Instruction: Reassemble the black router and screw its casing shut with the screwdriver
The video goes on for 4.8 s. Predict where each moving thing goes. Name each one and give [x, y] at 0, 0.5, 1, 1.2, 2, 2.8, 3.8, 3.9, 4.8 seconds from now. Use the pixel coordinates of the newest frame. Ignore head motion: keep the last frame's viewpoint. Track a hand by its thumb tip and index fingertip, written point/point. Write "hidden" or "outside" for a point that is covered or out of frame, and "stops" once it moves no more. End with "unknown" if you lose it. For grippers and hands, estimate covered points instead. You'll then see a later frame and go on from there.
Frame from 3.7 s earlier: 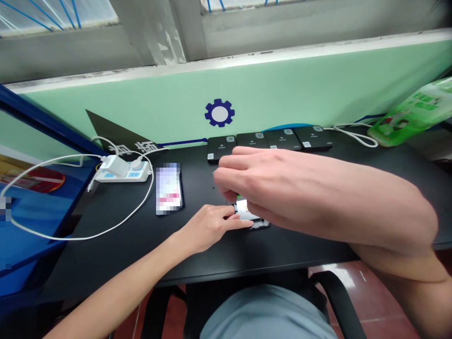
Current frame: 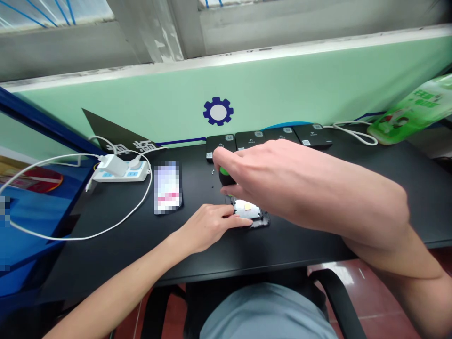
green and black screwdriver: [226, 177] [226, 175] [223, 178] [223, 178] [233, 168] [229, 162] [230, 161] [232, 160] [241, 147]
left hand: [231, 218]/[250, 220] [232, 219]/[251, 221] [230, 218]/[250, 221] [231, 218]/[251, 221] [225, 205]/[241, 200] [223, 191]/[221, 197] [225, 194]/[224, 194] [227, 195]/[224, 195] [226, 199]/[222, 195]
right hand: [248, 186]/[239, 182] [242, 185]/[234, 177] [235, 188]/[229, 175] [239, 186]/[229, 177] [251, 171]/[243, 171] [222, 179]/[225, 162] [226, 177]/[227, 160] [226, 174]/[225, 158] [229, 160]/[230, 140]

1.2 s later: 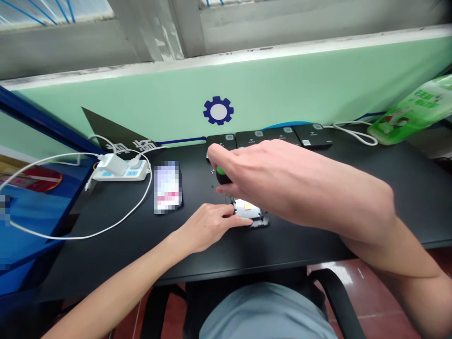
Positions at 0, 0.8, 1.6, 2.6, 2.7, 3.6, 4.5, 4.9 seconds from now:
green and black screwdriver: [223, 177] [234, 167] [229, 161] [231, 161] [233, 159] [241, 146] [247, 135] [250, 132]
left hand: [231, 218]/[251, 221] [225, 204]/[241, 199] [223, 190]/[221, 197] [225, 193]/[224, 194] [227, 195]/[224, 195] [226, 199]/[222, 194] [206, 187]/[202, 187] [201, 185]/[198, 183]
right hand: [239, 186]/[230, 177] [252, 170]/[243, 171] [222, 179]/[225, 161] [226, 176]/[227, 160] [227, 173]/[226, 158] [230, 159]/[230, 139] [228, 153]/[238, 135] unknown

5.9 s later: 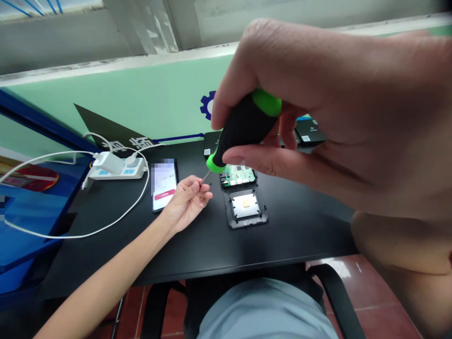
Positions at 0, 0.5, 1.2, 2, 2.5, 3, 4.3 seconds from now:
green and black screwdriver: hidden [244, 160] [238, 189] [236, 199] [238, 194] [240, 197] [239, 192]
left hand: [197, 184]/[198, 183] [228, 217]/[228, 202] [237, 217]/[236, 216] [237, 214]/[230, 217] [231, 213]/[237, 214] [232, 213]/[235, 214] [235, 216]/[236, 215]

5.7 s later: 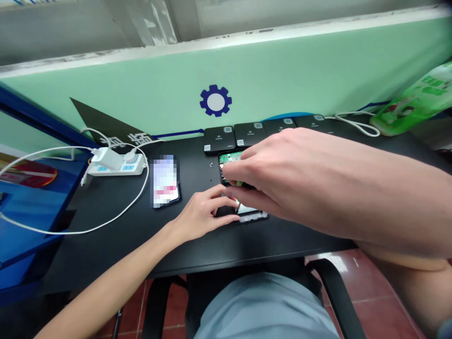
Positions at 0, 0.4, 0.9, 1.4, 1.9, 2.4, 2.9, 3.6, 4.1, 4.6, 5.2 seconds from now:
green and black screwdriver: [239, 186] [245, 192] [246, 190] [249, 188] [250, 194] [249, 194] [254, 187] [250, 188] [250, 189] [252, 180] [250, 186]
right hand: [247, 191]/[266, 197] [256, 198]/[255, 199] [256, 198]/[264, 198] [249, 203]/[267, 200] [253, 199]/[258, 204] [260, 208]/[243, 187] [257, 193]/[275, 199] [260, 202]/[262, 203] [253, 195]/[271, 199] [252, 194]/[275, 194] [257, 195]/[267, 199]

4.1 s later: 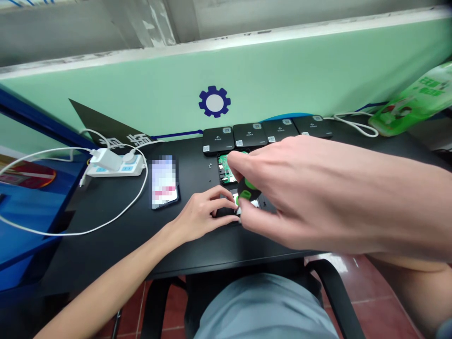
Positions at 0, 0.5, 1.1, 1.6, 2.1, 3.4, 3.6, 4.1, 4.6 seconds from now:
green and black screwdriver: [248, 189] [250, 180] [248, 187] [248, 187] [244, 187] [249, 189] [249, 189] [246, 192] [246, 189]
right hand: [251, 196]/[269, 200] [249, 194]/[273, 195] [255, 196]/[265, 200] [262, 192]/[264, 198] [252, 194]/[248, 188] [260, 199]/[268, 201] [256, 198]/[270, 202] [257, 207]/[238, 183] [256, 202]/[259, 198]

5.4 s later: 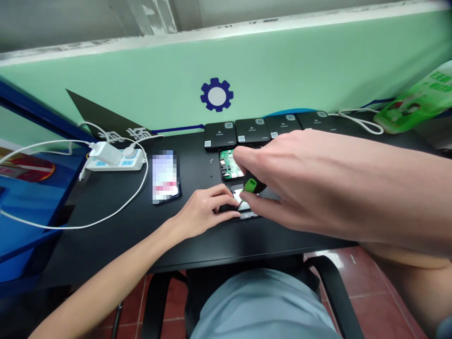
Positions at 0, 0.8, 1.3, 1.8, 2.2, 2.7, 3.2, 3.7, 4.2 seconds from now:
green and black screwdriver: [253, 184] [242, 186] [243, 192] [243, 191] [243, 192] [242, 191] [236, 187] stops
right hand: [256, 195]/[271, 195] [249, 194]/[256, 193] [250, 202]/[252, 196] [251, 200]/[263, 202] [248, 200]/[255, 198] [248, 199]/[255, 197] [242, 194]/[240, 191] [240, 195]/[241, 191] [241, 193]/[237, 188]

